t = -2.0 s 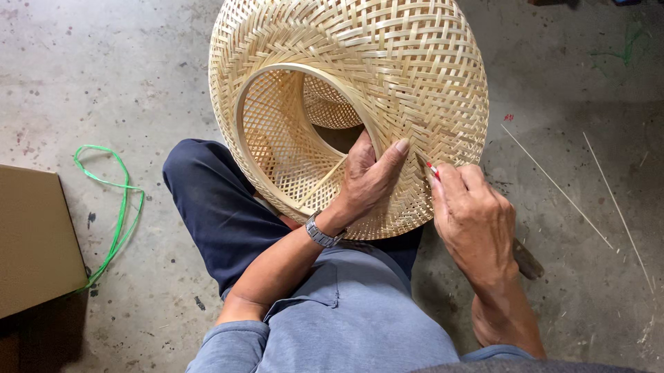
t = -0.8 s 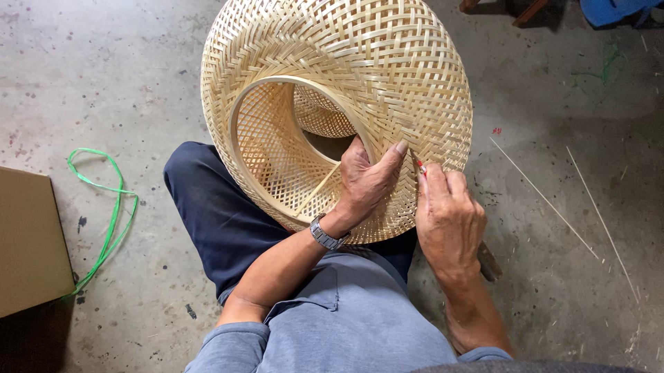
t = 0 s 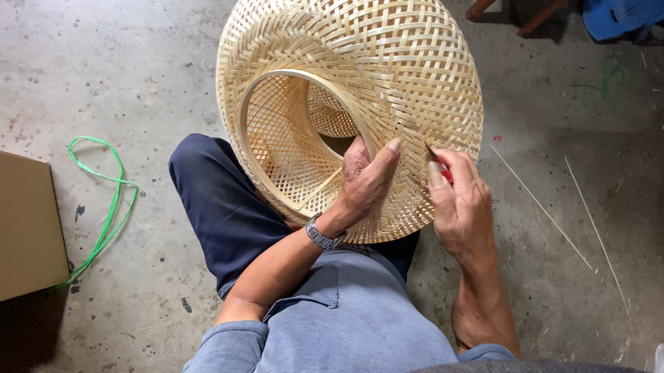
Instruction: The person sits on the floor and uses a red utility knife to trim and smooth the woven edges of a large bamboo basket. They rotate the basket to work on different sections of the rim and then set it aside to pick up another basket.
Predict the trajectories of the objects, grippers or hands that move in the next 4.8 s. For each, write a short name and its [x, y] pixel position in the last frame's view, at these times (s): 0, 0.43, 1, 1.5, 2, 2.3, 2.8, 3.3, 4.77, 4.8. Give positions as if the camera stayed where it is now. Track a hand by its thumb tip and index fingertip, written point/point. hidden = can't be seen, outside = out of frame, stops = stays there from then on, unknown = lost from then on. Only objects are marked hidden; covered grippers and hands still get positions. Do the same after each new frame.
red utility knife: [444, 172] [426, 170] [425, 160] [422, 163] [421, 163] [420, 169] [443, 178] [441, 180] [450, 186] [457, 187]
left hand: [392, 143]/[397, 135] [394, 143]/[399, 134] [396, 141]/[402, 138] [404, 142]/[406, 140] [406, 144]/[406, 136] [404, 146]/[403, 132] [407, 148]/[405, 134] [405, 147]/[402, 131] [398, 142]/[401, 135] [398, 142]/[402, 137]
right hand: [433, 167]/[430, 157] [426, 184]/[432, 163] [427, 174]/[432, 155] [422, 176]/[430, 156] [419, 179]/[430, 156] [416, 182]/[427, 156] [419, 166]/[425, 147] [417, 166]/[421, 147] [429, 178]/[434, 163] [436, 180]/[439, 165]

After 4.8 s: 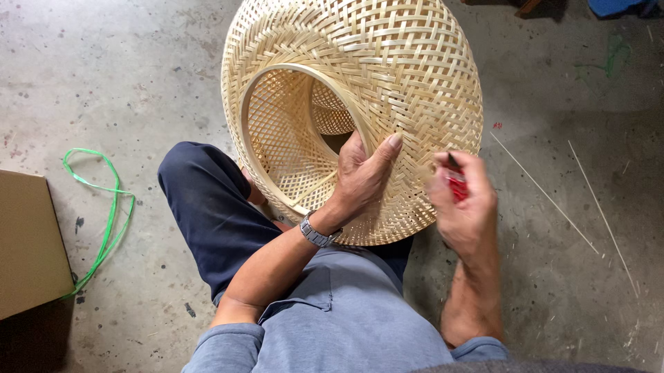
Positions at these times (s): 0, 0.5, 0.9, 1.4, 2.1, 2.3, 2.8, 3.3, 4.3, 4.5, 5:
large woven bamboo basket: [352, 112] [362, 115] [352, 113] [346, 112] [354, 110] [353, 110] [355, 110] [341, 105] [338, 106] [353, 114] [363, 116]
red utility knife: [456, 183] [439, 180] [440, 171] [440, 165] [450, 177] [445, 179] [448, 177] [464, 160] [445, 174] [439, 175] [432, 188]
left hand: [395, 138]/[399, 133] [402, 145]/[408, 128] [408, 148]/[413, 137] [409, 147]/[415, 134] [405, 145]/[409, 131] [402, 143]/[406, 129] [391, 134]/[395, 120] [383, 120]/[388, 99] [393, 151]/[391, 126] [395, 156]/[394, 135] [408, 155]/[411, 137]
right hand: [434, 177]/[437, 161] [434, 185]/[440, 169] [437, 182]/[444, 165] [440, 178]/[444, 161] [424, 167]/[433, 146] [421, 168]/[428, 146] [423, 167]/[429, 147] [470, 162]/[455, 149] [438, 175]/[443, 154] [433, 179]/[439, 159] [428, 196]/[438, 174]

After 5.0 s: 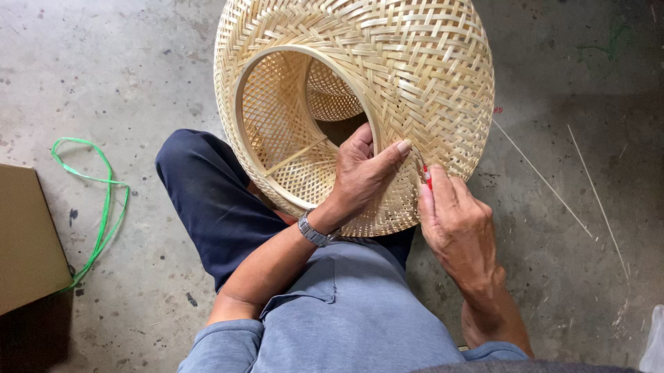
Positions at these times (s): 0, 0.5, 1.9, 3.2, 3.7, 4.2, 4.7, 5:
large woven bamboo basket: [354, 104] [340, 102] [339, 102] [337, 93] [337, 91] [342, 101] [351, 103] [351, 105]
red utility knife: [427, 178] [434, 170] [443, 168] [408, 154] [432, 158] [431, 169] [444, 170] [439, 165]
left hand: [402, 144]/[405, 126] [406, 142]/[407, 126] [403, 138]/[402, 126] [395, 126]/[393, 120] [389, 126]/[391, 113] [364, 120]/[378, 115] [385, 120]/[388, 97] [398, 126]/[395, 98]
right hand: [423, 187]/[433, 163] [430, 180]/[439, 162] [417, 161]/[426, 143] [409, 153]/[415, 136] [411, 150]/[418, 135] [425, 182]/[443, 145] [429, 172]/[449, 138] [435, 180]/[443, 152]

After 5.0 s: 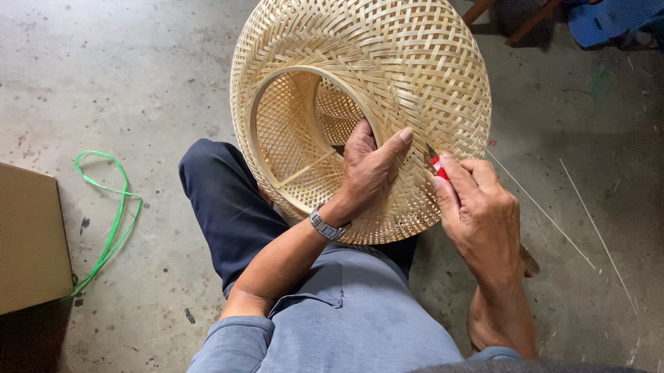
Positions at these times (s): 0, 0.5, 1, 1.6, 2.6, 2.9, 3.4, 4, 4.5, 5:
red utility knife: [439, 167] [438, 163] [432, 167] [440, 175] [430, 171] [450, 168] [436, 169] [447, 161] [444, 166] [522, 164]
left hand: [402, 133]/[400, 109] [405, 136]/[402, 118] [405, 139]/[399, 115] [403, 141]/[402, 121] [401, 139]/[403, 122] [404, 140]/[404, 123] [405, 140]/[406, 121] [407, 133]/[407, 120] [415, 133]/[412, 123] [395, 122]/[403, 127]
right hand: [435, 180]/[442, 156] [436, 175]/[443, 152] [426, 181]/[436, 157] [429, 189]/[443, 145] [414, 178]/[414, 143] [437, 179]/[441, 122] [429, 176]/[420, 139] [439, 176]/[421, 136] [427, 160]/[430, 129] [498, 148]/[501, 155]

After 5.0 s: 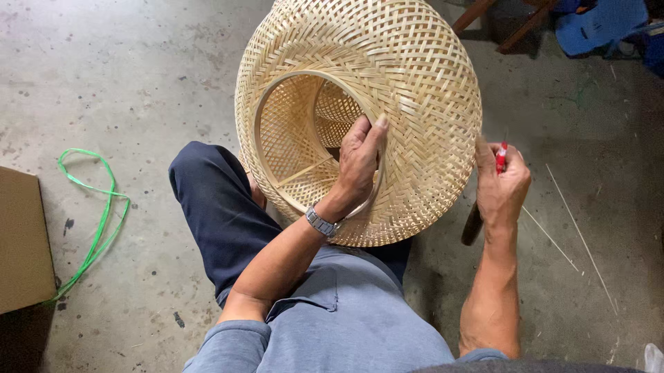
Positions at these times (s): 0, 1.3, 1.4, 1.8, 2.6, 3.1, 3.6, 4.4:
large woven bamboo basket: [359, 118] [348, 117] [348, 118] [347, 118] [350, 117] [351, 112] [356, 106] [382, 105]
red utility knife: [501, 160] [419, 199] [416, 197] [415, 193] [452, 181] [468, 157] [443, 165] [429, 128]
left hand: [382, 120]/[390, 125] [379, 134]/[383, 115] [378, 135]/[383, 117] [378, 137]/[383, 119] [398, 159]/[390, 140] [406, 167]/[400, 146] [420, 177]/[413, 160] [430, 192]/[428, 183]
right hand: [478, 144]/[482, 152] [395, 193]/[406, 168] [391, 189]/[403, 163] [392, 184]/[403, 160] [419, 169]/[448, 149] [423, 155]/[476, 118] [405, 151]/[434, 130] [419, 127]/[434, 121]

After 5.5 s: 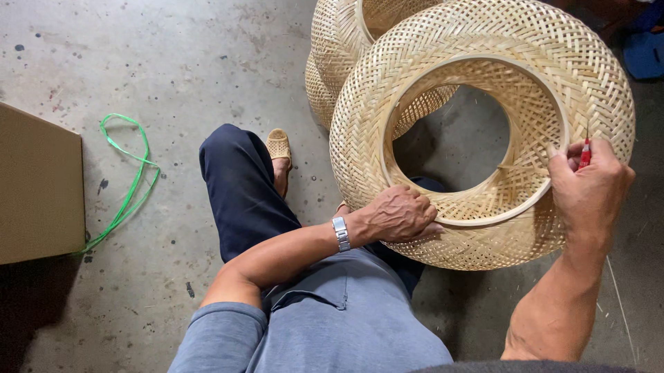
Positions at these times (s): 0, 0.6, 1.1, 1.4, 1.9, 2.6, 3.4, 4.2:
large woven bamboo basket: [482, 135] [466, 157] [537, 130] [420, 73] [410, 83] [376, 52] outside outside
red utility knife: [585, 155] [573, 154] [573, 172] [573, 186] [549, 167] [507, 208] [423, 226] [421, 221]
left hand: [441, 231]/[418, 217] [451, 228]/[422, 218] [460, 108]/[461, 116] [317, 86]/[338, 117] [311, 100]/[329, 125] [302, 77]/[317, 104] outside [464, 8]/[431, 19]

